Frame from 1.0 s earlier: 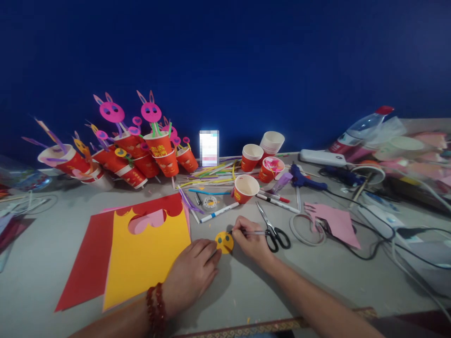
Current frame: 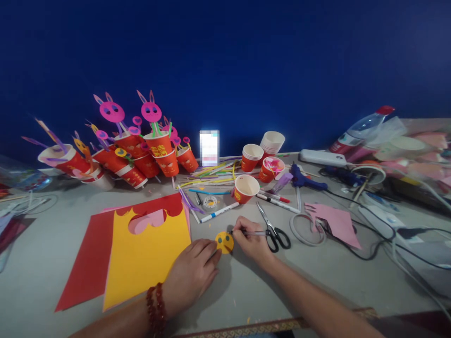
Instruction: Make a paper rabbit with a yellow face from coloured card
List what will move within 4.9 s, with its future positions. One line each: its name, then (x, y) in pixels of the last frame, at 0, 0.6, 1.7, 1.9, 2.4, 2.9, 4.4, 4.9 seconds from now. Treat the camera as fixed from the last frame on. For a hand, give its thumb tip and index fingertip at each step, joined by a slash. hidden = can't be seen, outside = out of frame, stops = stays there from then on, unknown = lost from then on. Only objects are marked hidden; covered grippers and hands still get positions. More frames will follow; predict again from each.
thin black gel pen: (249, 233) (249, 233) (247, 230) (250, 231) (261, 243) (247, 246) stops
left hand: (216, 269)/(221, 253) (216, 268)/(221, 253) (216, 265)/(223, 253) (215, 266)/(223, 253) (214, 236)/(212, 241) (219, 271)/(226, 260) (221, 274)/(227, 261) (221, 274)/(226, 260)
right hand: (236, 230)/(239, 236) (237, 231)/(240, 237) (233, 224)/(231, 222) (237, 227)/(233, 223) (244, 240)/(241, 239) (233, 243)/(234, 248) stops

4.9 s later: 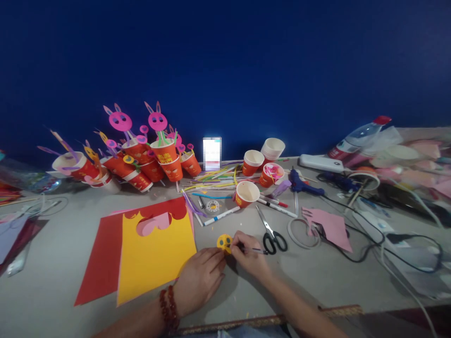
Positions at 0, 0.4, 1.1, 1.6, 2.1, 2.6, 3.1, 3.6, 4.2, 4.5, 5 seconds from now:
thin black gel pen: (248, 248) (248, 248) (248, 248) (248, 247) (248, 247) (251, 247) (255, 242) (260, 241) (260, 237) (255, 230) (252, 233)
left hand: (223, 274)/(228, 261) (223, 274)/(228, 262) (224, 273)/(229, 262) (223, 274)/(228, 261) (223, 273)/(229, 261) (223, 273)/(229, 262) (222, 273)/(228, 262) (212, 259)/(220, 255) (210, 220)/(213, 219) (191, 209)/(194, 208) (203, 204)/(203, 203)
right hand: (234, 245)/(234, 251) (235, 245)/(236, 251) (236, 244)/(238, 251) (236, 243)/(237, 249) (236, 244)/(237, 250) (238, 242)/(240, 250) (240, 235)/(241, 237) (265, 235)/(252, 225) (261, 236)/(256, 232) (258, 233)/(260, 238) (259, 238)/(258, 242)

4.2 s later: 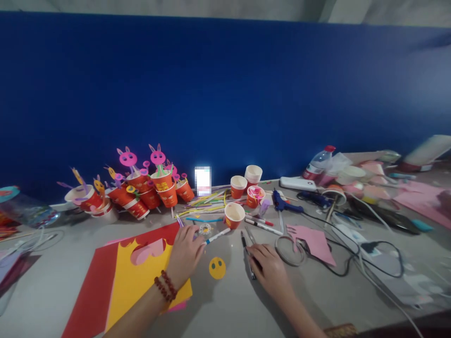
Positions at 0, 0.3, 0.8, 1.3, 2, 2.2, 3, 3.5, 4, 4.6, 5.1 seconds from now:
thin black gel pen: (248, 255) (244, 249) (240, 251) (235, 257) (227, 266) (225, 267) (221, 274) (206, 222) (210, 221) stops
small dark pen cap: (194, 227) (194, 227) (197, 228) (202, 230) (207, 258) (210, 265) hidden hidden hidden hidden hidden
white marker with black tip: (264, 226) (264, 226) (264, 226) (264, 226) (264, 226) (264, 226) (264, 226) (259, 224) (253, 239) (238, 285) (260, 264)
left hand: (202, 242)/(205, 241) (184, 232)/(187, 231) (195, 228)/(196, 227) (197, 233)/(203, 227) (205, 256)/(212, 256) (208, 262)/(214, 263) (216, 268)/(220, 269) (192, 221)/(195, 221) (199, 241)/(202, 228) (219, 300)/(214, 299) (204, 298)/(197, 300)
right hand: (250, 256)/(245, 251) (248, 253)/(249, 257) (248, 257)/(247, 261) (240, 262)/(239, 266) (234, 267)/(230, 273) (232, 269)/(229, 275) (230, 271)/(230, 275) (263, 227)/(261, 227) (255, 242)/(249, 239) (218, 287)/(225, 294) (244, 259)/(249, 266)

